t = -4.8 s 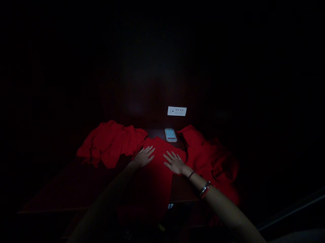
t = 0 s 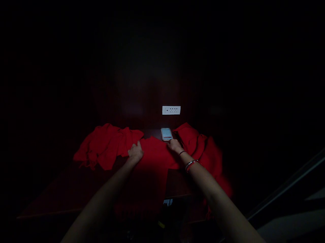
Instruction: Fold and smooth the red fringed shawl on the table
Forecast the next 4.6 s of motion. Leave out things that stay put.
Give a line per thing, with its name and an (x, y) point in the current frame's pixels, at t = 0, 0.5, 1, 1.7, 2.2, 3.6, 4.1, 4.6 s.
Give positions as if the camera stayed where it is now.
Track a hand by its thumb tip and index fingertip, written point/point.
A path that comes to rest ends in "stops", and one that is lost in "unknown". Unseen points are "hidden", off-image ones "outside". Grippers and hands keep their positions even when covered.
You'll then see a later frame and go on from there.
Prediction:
left hand: (145, 152)/(141, 145) (152, 160)/(152, 152) (151, 159)/(152, 154) (145, 158)/(145, 158) (133, 162)/(135, 154) (148, 143)/(148, 141) unknown
right hand: (168, 145)/(169, 145) (162, 143)/(163, 142) (165, 146)/(165, 146) (154, 142)/(154, 143) (149, 147)/(148, 146) (162, 142)/(162, 141) unknown

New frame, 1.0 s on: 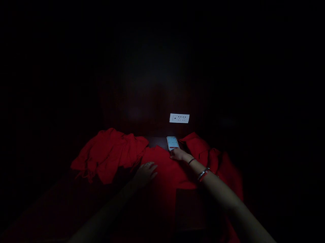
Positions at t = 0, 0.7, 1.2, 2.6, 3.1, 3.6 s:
red fringed shawl: (158, 182) (154, 186) (152, 186) (154, 184) (154, 181) (155, 179)
left hand: (156, 172)/(157, 167) (149, 172)/(150, 171) (136, 176)/(139, 166) (153, 154)/(154, 151) unknown
right hand: (172, 158)/(172, 158) (160, 153)/(160, 154) (154, 158)/(154, 157) (168, 153)/(168, 152) unknown

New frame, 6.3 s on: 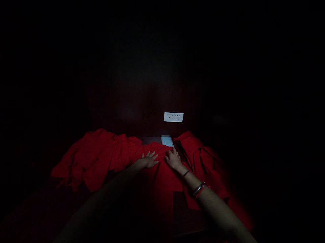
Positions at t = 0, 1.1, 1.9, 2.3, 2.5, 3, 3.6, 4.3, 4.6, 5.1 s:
red fringed shawl: (155, 182) (154, 191) (153, 188) (152, 188) (151, 188) (155, 186) (155, 180) (157, 180) (156, 182) (155, 184)
left hand: (159, 160)/(159, 153) (150, 188)/(152, 167) (143, 182)/(148, 181) (137, 186)/(152, 178) (147, 179)/(151, 178) (155, 167)/(152, 159) (152, 167)/(146, 159) (152, 169)/(143, 159) (153, 168)/(144, 158) (151, 166)/(148, 159)
right hand: (166, 158)/(167, 153) (180, 173)/(179, 168) (179, 158)/(176, 152) (181, 167)/(179, 160) (185, 166)/(181, 162) (180, 163)/(178, 161) (152, 156)/(152, 151) (152, 150)/(155, 145) (161, 161)/(163, 152) (176, 160)/(177, 159)

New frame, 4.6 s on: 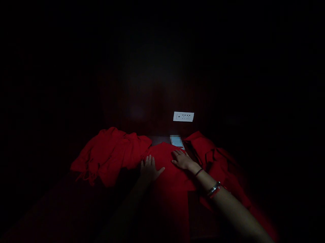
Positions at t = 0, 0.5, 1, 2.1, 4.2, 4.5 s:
left hand: (163, 168)/(153, 158) (162, 165)/(158, 158) (154, 163)/(155, 160) (155, 169)/(155, 160) (174, 169)/(172, 159) (172, 168)/(169, 158)
right hand: (171, 161)/(172, 152) (187, 160)/(187, 160) (180, 163)/(179, 154) (204, 162)/(200, 160) (210, 158)/(209, 157) (228, 147)/(225, 146)

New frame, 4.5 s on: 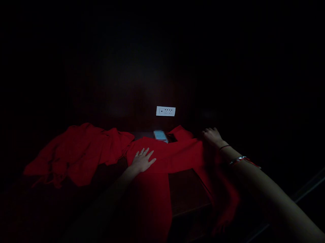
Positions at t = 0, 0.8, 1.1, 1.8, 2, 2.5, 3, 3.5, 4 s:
red fringed shawl: (152, 175) (146, 178) (146, 176) (147, 176) (148, 175) (148, 178) (145, 177) (144, 181) (145, 180)
left hand: (155, 159)/(152, 151) (131, 163)/(129, 155) (135, 157)/(132, 152) (138, 152)/(133, 145) (138, 152)/(134, 145) (144, 167)/(142, 156) (136, 157)/(131, 153) (136, 160)/(132, 156) (136, 159)/(132, 155)
right hand: (204, 135)/(202, 135) (154, 161)/(154, 152) (155, 161)/(156, 154) (162, 153)/(163, 150) (163, 153)/(164, 149) (166, 151)/(168, 147) (163, 159)/(165, 154) (162, 155)/(163, 151) (164, 152)/(168, 145)

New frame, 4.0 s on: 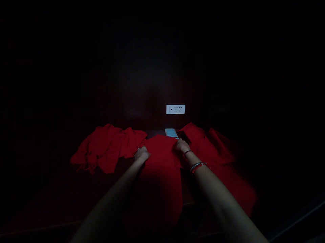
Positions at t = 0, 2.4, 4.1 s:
red fringed shawl: (158, 173) (241, 143) (149, 158)
left hand: (149, 154)/(146, 150) (219, 152)/(220, 146) unknown
right hand: (175, 148)/(179, 142) (256, 86)/(250, 73) (183, 143)/(184, 134)

